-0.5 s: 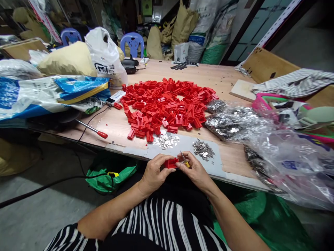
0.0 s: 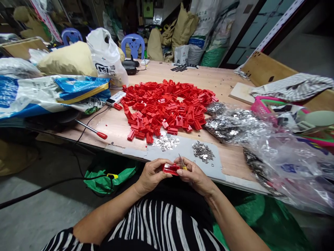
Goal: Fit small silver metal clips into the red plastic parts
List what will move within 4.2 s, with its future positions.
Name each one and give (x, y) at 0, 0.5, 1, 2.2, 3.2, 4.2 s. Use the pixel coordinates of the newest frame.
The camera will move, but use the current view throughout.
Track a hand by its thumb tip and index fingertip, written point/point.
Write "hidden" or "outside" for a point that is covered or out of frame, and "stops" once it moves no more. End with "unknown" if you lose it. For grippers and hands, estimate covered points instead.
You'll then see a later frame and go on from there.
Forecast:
red plastic housing: (172, 169) (163, 160) (162, 159) (167, 161) (163, 157) (158, 155)
small yellow-handled screwdriver: (183, 165) (182, 145) (182, 148) (178, 163) (171, 163) (175, 161)
small silver metal clip: hidden hidden (174, 149) (173, 168) hidden hidden
left hand: (173, 174)/(173, 164) (165, 162)/(164, 151) (165, 161)/(163, 152) (169, 160)/(169, 150) (165, 161)/(169, 151) (162, 156)/(161, 152)
right hand: (178, 170)/(176, 163) (178, 146)/(176, 145) (176, 149)/(176, 148) (172, 167)/(172, 163) (173, 162)/(168, 161) (175, 162)/(169, 157)

